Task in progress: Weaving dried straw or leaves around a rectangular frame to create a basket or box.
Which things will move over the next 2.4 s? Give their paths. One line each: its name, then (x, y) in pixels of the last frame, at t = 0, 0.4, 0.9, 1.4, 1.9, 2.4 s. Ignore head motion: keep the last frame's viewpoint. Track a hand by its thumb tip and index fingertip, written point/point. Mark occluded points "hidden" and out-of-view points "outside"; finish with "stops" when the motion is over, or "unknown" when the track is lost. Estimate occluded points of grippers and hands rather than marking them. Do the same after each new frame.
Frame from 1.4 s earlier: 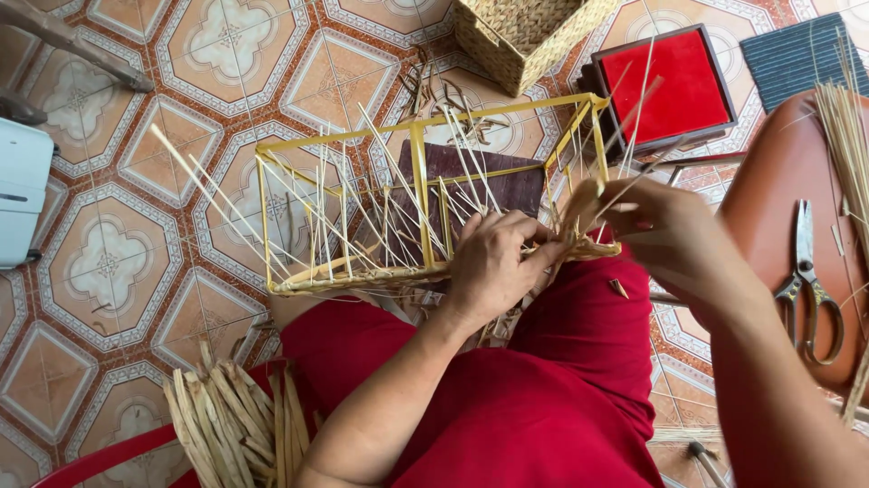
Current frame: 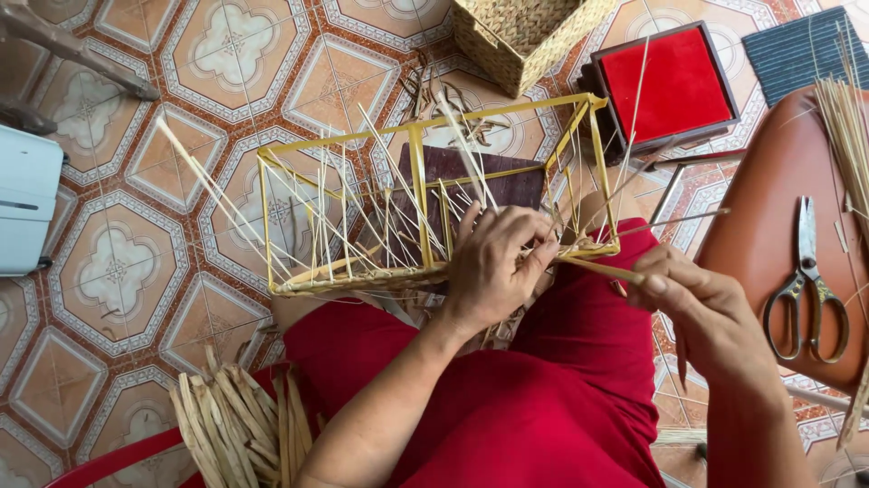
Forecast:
dried straw weaving strand: (611, 272) (563, 137) (586, 184) (599, 199) (602, 196) (579, 226)
left hand: (558, 243)/(544, 241) (566, 242)/(551, 231) (566, 239)/(555, 229) (572, 255)/(559, 243) (572, 260)/(557, 233) (564, 247)/(547, 245)
right hand: (649, 286)/(642, 299) (664, 228)/(614, 242) (583, 181)/(576, 166) (605, 202)/(589, 180) (598, 198)/(582, 185) (627, 239)/(623, 226)

